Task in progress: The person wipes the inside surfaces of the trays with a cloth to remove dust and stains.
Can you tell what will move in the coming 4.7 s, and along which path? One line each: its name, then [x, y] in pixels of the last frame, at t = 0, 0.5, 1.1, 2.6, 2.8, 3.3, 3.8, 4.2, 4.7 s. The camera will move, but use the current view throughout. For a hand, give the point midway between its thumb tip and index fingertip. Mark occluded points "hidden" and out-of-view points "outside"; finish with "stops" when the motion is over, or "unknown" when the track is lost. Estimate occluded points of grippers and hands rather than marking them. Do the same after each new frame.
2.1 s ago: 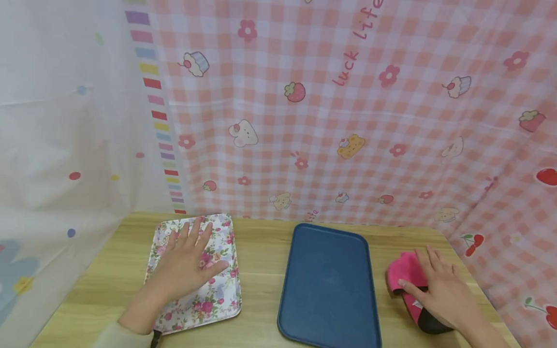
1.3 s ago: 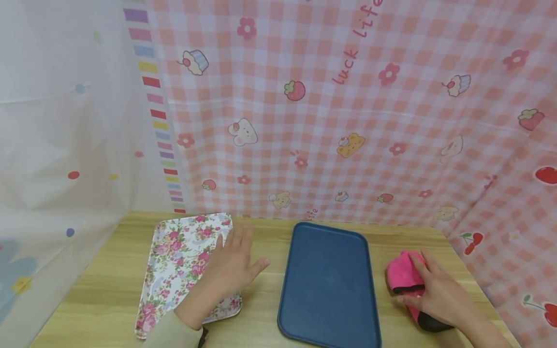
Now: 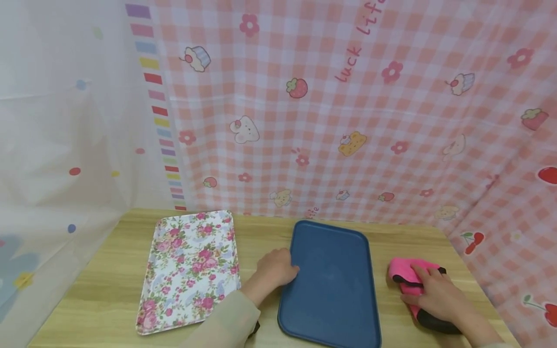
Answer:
dark blue plastic tray: [330, 283] [330, 283] [333, 281] [339, 273] [337, 269] [335, 268] stops
pink and black cloth: [418, 287] [418, 289] [418, 288] [415, 273] [415, 262] [397, 240] [369, 224] [364, 224] [357, 220]
right hand: [399, 275] [400, 275] [402, 275] [406, 258] [407, 247] [390, 229] [367, 214] [362, 213] [352, 210]

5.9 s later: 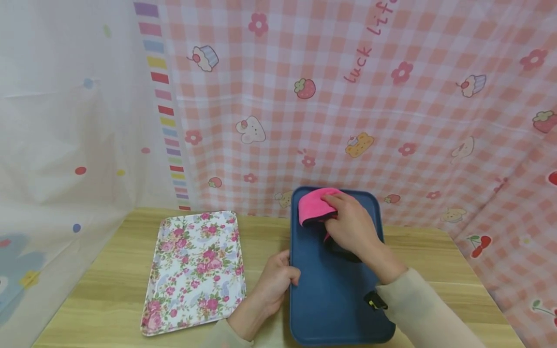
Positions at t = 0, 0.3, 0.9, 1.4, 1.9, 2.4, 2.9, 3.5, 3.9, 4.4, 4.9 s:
pink and black cloth: [325, 215] [318, 214] [315, 217] [318, 227] [340, 229] [358, 227] [361, 229] [357, 231] [347, 234] [331, 234] [313, 235]
right hand: [323, 205] [316, 205] [313, 210] [317, 220] [338, 220] [356, 217] [358, 218] [353, 220] [344, 223] [327, 223] [311, 227]

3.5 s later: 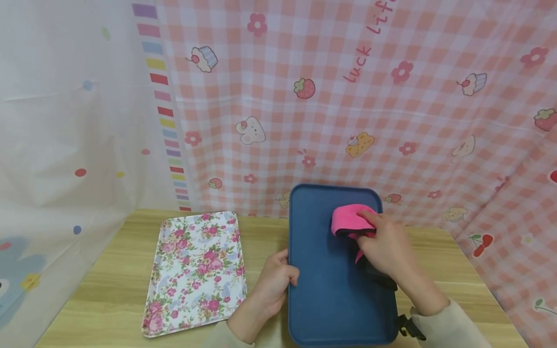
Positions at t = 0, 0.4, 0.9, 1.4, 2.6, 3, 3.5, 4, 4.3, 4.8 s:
pink and black cloth: [358, 231] [348, 234] [331, 235] [314, 235] [343, 248] [358, 245] [364, 250] [349, 254] [336, 256] [322, 259]
right hand: [354, 220] [345, 223] [328, 224] [311, 227] [341, 241] [356, 234] [359, 239] [345, 244] [332, 245] [320, 252]

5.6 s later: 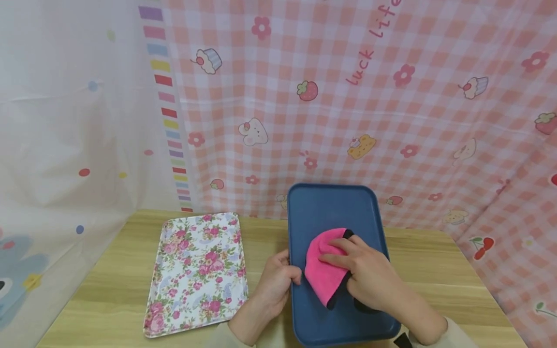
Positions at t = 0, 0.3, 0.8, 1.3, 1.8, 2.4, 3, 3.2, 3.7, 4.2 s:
pink and black cloth: [334, 268] [348, 270] [366, 271] [365, 275] [349, 280] [327, 288] [346, 296] [357, 296] [370, 299] [372, 304]
right hand: [332, 260] [346, 263] [365, 263] [362, 264] [345, 270] [328, 281] [345, 286] [357, 287] [369, 288] [369, 295]

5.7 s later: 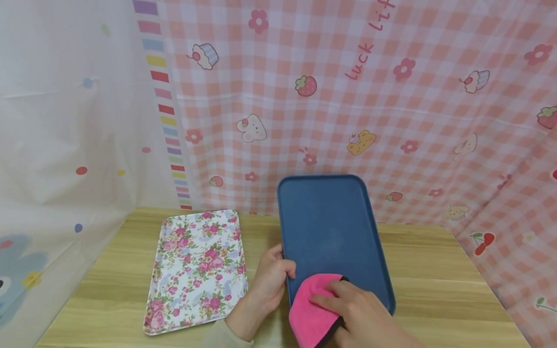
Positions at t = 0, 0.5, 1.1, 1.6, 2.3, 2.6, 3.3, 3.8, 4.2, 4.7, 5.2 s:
pink and black cloth: [319, 310] [322, 293] [325, 267] [319, 243] [313, 212] [320, 209] [332, 223] [334, 243] [338, 265] [345, 297] [349, 317]
right hand: [320, 305] [323, 283] [324, 257] [316, 232] [313, 203] [320, 200] [330, 214] [331, 235] [335, 254] [342, 287] [342, 314]

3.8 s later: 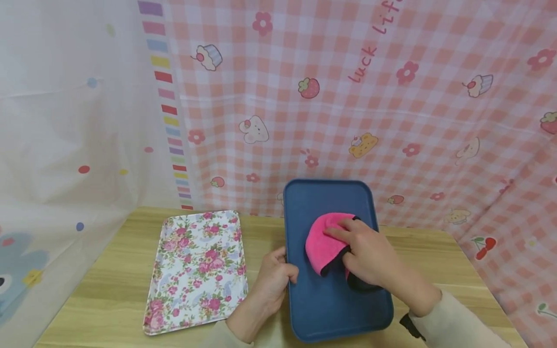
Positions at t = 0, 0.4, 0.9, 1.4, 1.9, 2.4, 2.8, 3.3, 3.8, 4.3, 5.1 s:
pink and black cloth: [335, 246] [338, 267] [345, 300] [350, 320] [345, 288] [340, 253] [341, 231] [349, 211] [361, 213] [364, 227] [369, 261]
right hand: [332, 238] [336, 256] [342, 289] [343, 317] [342, 277] [336, 243] [338, 223] [347, 203] [358, 203] [360, 216] [366, 250]

